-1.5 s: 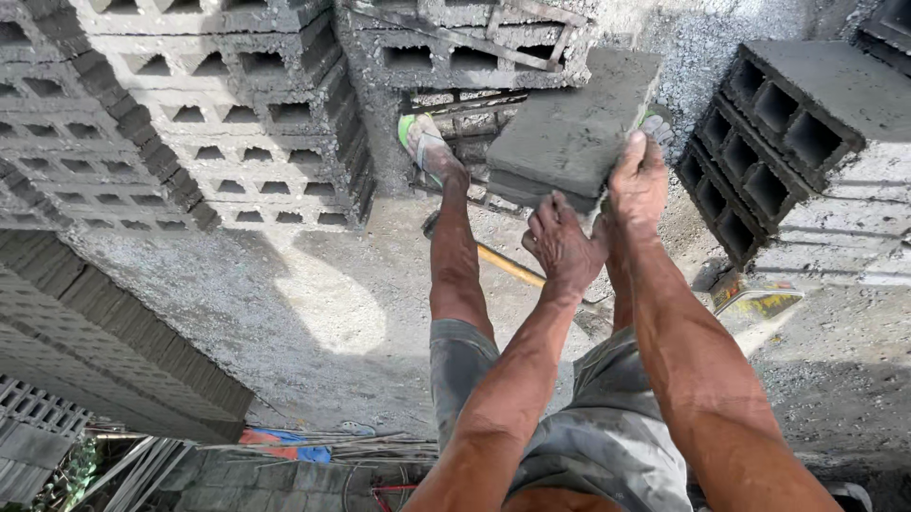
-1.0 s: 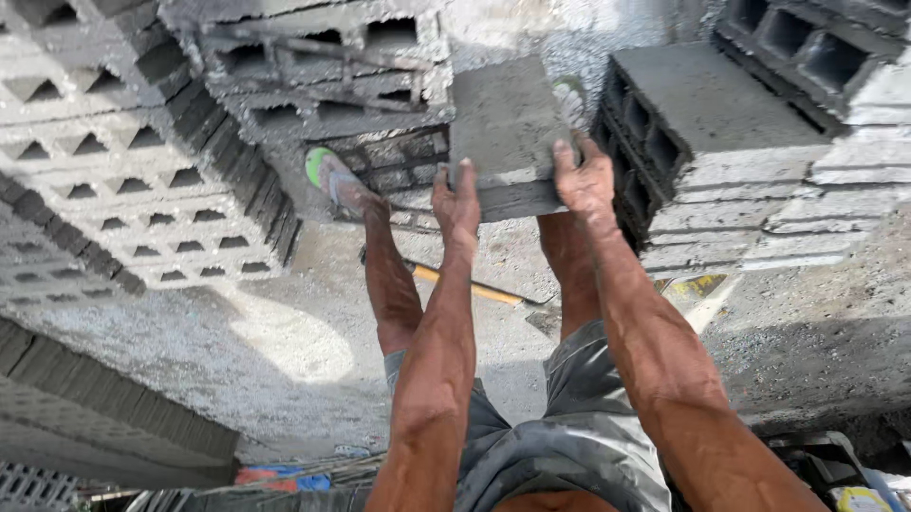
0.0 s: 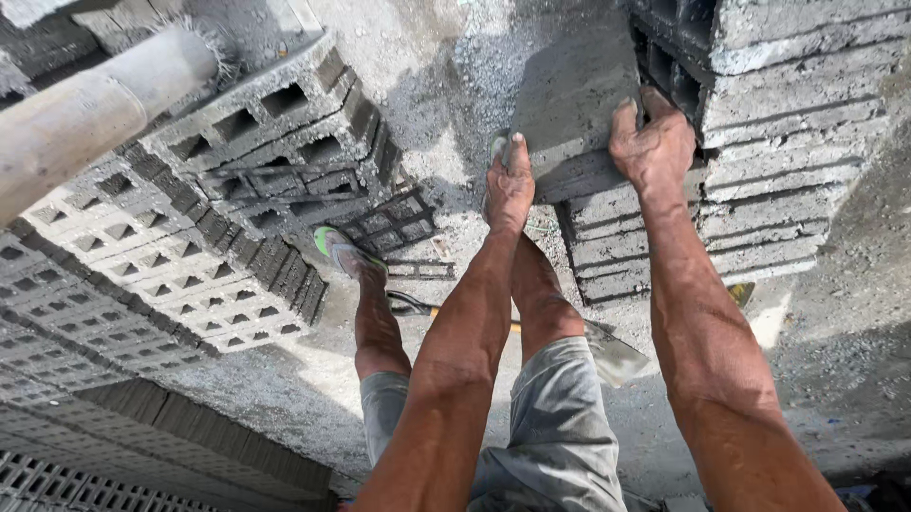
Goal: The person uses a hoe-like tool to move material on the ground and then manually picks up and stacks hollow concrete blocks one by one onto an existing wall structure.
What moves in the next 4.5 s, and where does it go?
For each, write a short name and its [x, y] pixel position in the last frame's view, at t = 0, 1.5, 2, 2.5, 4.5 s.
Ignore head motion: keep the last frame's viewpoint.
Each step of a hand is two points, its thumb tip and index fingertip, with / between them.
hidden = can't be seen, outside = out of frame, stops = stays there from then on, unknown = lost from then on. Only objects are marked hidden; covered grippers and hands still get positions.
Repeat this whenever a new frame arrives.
hollow concrete block: [576, 114] [607, 51] stops
hollow concrete block: [303, 208] [231, 183] [261, 188] [337, 160] [544, 137]
ladder-shaped metal frame: [282, 185] [176, 165] [230, 160] stops
left hand: [518, 134]/[505, 141] [214, 219]/[212, 228] [409, 231]/[362, 231] [364, 193]/[359, 188] [248, 226]/[249, 229]
right hand: [629, 96]/[649, 81] [251, 115]/[252, 108] [365, 174]/[387, 160] [447, 128]/[460, 120] [331, 165]/[322, 133]

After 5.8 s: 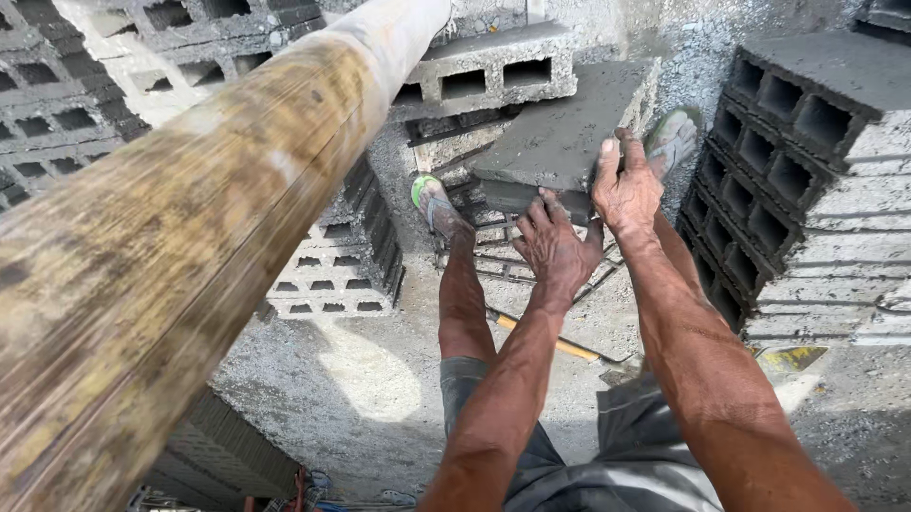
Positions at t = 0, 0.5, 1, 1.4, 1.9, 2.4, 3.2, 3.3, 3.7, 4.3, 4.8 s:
hollow concrete block: [569, 135] [565, 163] [686, 159] [779, 142] [817, 103] [817, 103] [817, 103] [817, 103] [817, 103] [817, 103] hidden
hollow concrete block: [464, 74] [464, 74] [464, 74] [464, 74] [464, 74] [442, 111] [590, 107] [590, 110] [576, 126] [735, 142] [766, 142]
left hand: [590, 228]/[533, 197] [501, 182]/[491, 181] [622, 174]/[592, 166] [731, 139]/[674, 145] [749, 142]/[691, 146] [376, 163]/[342, 172] [611, 208]/[565, 182] [616, 194]/[577, 172] [516, 153]/[496, 147] [675, 165]/[646, 158] [747, 167]/[696, 161]
right hand: [606, 145]/[622, 131] [603, 184]/[624, 173] [746, 171]/[757, 159] [855, 141]/[863, 137] [794, 282]/[773, 280] [633, 265]/[630, 265] [624, 127]/[641, 116] [647, 111]/[665, 101] [616, 134]/[638, 119] [799, 157]/[810, 155] [880, 180]/[862, 189]

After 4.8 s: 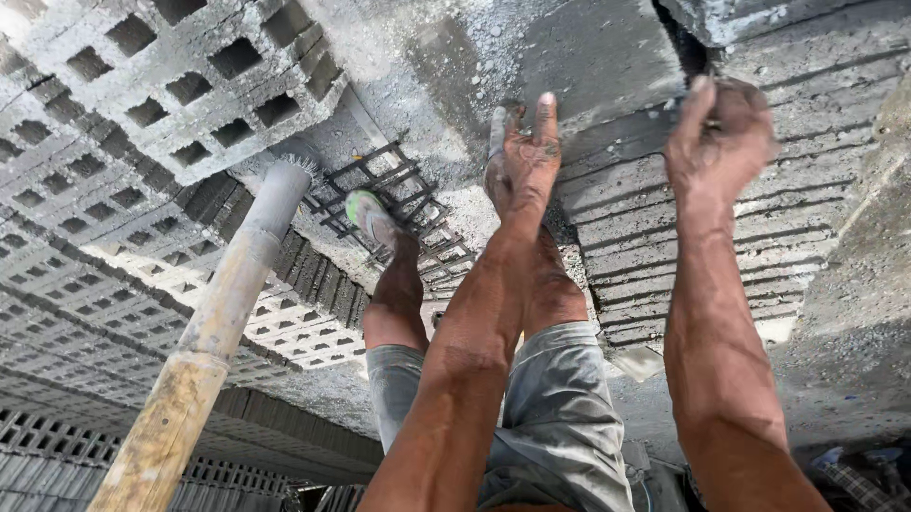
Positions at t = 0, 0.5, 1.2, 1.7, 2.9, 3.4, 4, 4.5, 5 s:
hollow concrete block: [238, 131] [238, 131] [238, 131] [238, 131] [227, 187] [224, 207] [172, 202] [172, 202] [244, 175]
ladder-shaped metal frame: [356, 171] [356, 171] [377, 197] [385, 273] [167, 196] [180, 198] hidden hidden hidden
left hand: [578, 107]/[544, 108] [429, 189]/[431, 182] [356, 183]/[368, 189] [405, 235]/[413, 233] [259, 185]/[240, 188] [275, 210]/[265, 215] [237, 169]/[241, 176] [245, 168]/[243, 173] [264, 212]/[263, 213]
right hand: [694, 90]/[693, 98] [618, 236]/[622, 243] [533, 171]/[546, 176] [434, 224]/[428, 191] [241, 169]/[231, 167] [248, 172]/[233, 168] [188, 123]/[181, 126] [188, 119]/[196, 124] [268, 142]/[281, 121]

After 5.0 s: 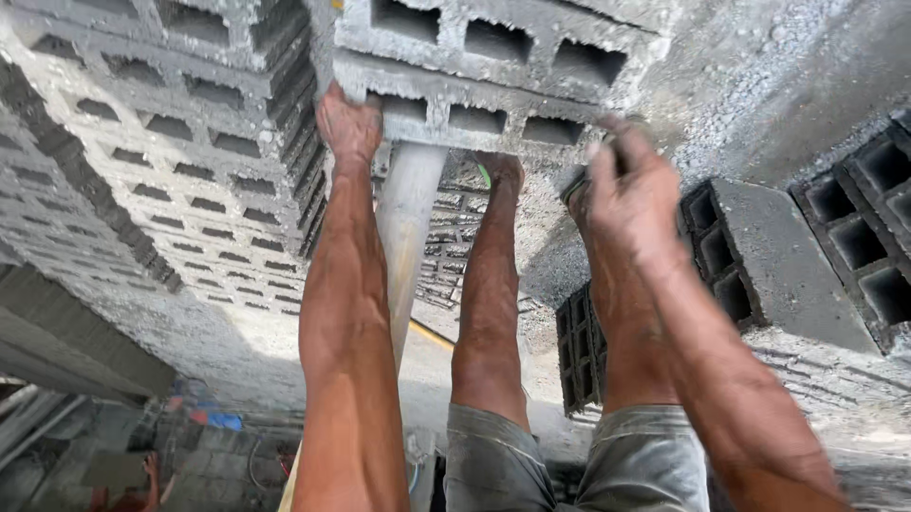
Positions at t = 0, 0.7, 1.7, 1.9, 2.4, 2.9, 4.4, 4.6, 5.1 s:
hollow concrete block: [477, 117] [624, 270] [870, 407] [887, 384] [843, 452] stops
hollow concrete block: [498, 40] [498, 40] [498, 40] [498, 40] [498, 40] [498, 40] [644, 250] [658, 269] [801, 325]
left hand: [370, 110]/[356, 102] [609, 283]/[580, 245] [735, 335]/[698, 295] [755, 336]/[704, 291] [776, 336]/[715, 291] [455, 165]/[402, 146] [589, 269]/[563, 245] [606, 289]/[600, 276] [728, 321]/[725, 312]
right hand: [591, 147]/[599, 120] [678, 212]/[679, 193] [816, 367]/[820, 349] [830, 362]/[831, 346] [818, 457]/[793, 442] [744, 383]/[735, 372] [719, 304]/[726, 286] [729, 328]/[735, 306] [856, 375]/[858, 360]

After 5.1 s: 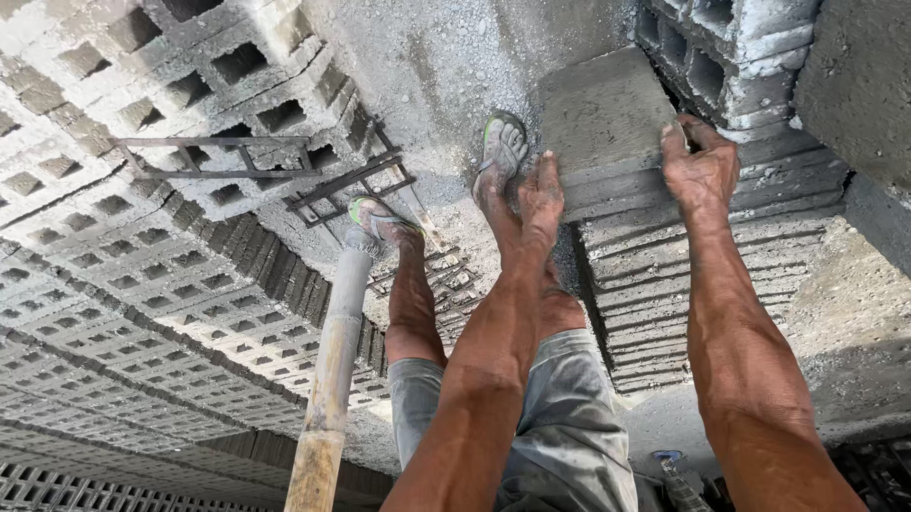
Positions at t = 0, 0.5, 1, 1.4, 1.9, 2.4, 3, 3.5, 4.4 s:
hollow concrete block: [606, 131] [619, 109] [619, 109] [619, 109] [619, 109] [619, 109] [619, 109] [619, 109] hidden
hollow concrete block: [273, 174] [273, 174] [273, 174] [258, 148] [279, 149] [300, 173] [371, 196] [521, 189] [520, 110]
ladder-shaped metal frame: [216, 156] [216, 156] [216, 156] [216, 136] hidden hidden [231, 141] stops
left hand: [510, 168]/[528, 164] [582, 151]/[567, 159] [266, 202]/[238, 213] [234, 171]/[231, 177] [254, 181]/[253, 181] [383, 199]/[339, 205] [366, 210]/[379, 206] [490, 212]/[495, 209] [473, 198]/[474, 203]
right hand: [668, 137]/[679, 123] [657, 189]/[650, 186] [380, 165]/[389, 145] [288, 99]/[291, 90] [308, 90]/[305, 84] [352, 161]/[371, 136] [437, 170]/[453, 150] [590, 182]/[595, 161] [539, 173]/[541, 168]

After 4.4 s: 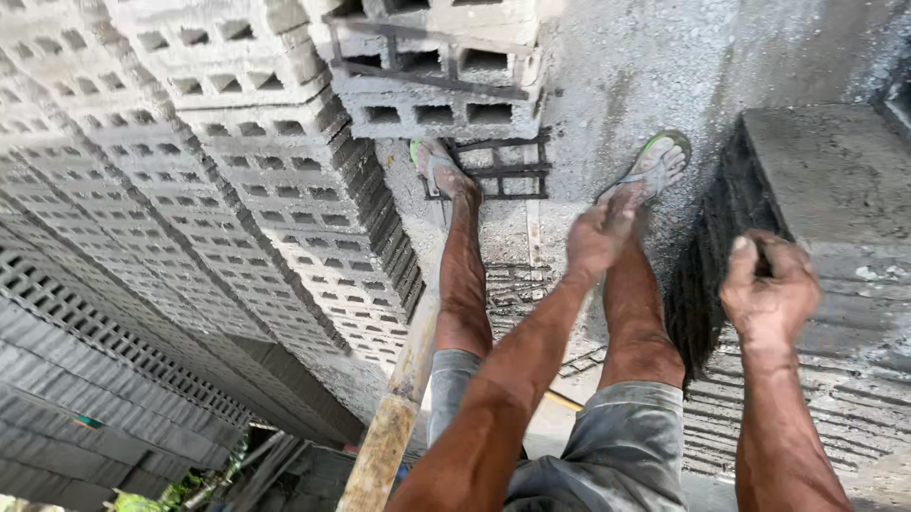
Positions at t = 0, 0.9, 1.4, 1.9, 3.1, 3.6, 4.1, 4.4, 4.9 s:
hollow concrete block: [436, 114] [560, 114] [625, 121] [624, 145] [832, 237] stops
hollow concrete block: [421, 61] [421, 61] [421, 61] [421, 61] [421, 61] [421, 61] [421, 61] [490, 96] [514, 102]
ladder-shaped metal frame: [427, 60] [427, 60] [427, 60] [427, 60] [427, 60] [427, 60] [427, 60] [471, 81] [516, 46]
left hand: [630, 222]/[618, 223] [503, 158]/[455, 138] [597, 208]/[563, 179] [574, 168]/[556, 154] [780, 271]/[762, 253] [860, 324]/[772, 278] [466, 186]/[435, 179] [414, 94]/[390, 82] [447, 115]/[427, 102]
right hand: [749, 247]/[749, 241] [570, 177]/[579, 158] [699, 126]/[708, 124] [681, 164]/[711, 150] outside [904, 332]/[906, 328] [796, 242]/[816, 234] [561, 113]/[589, 91] [588, 82]/[606, 59]

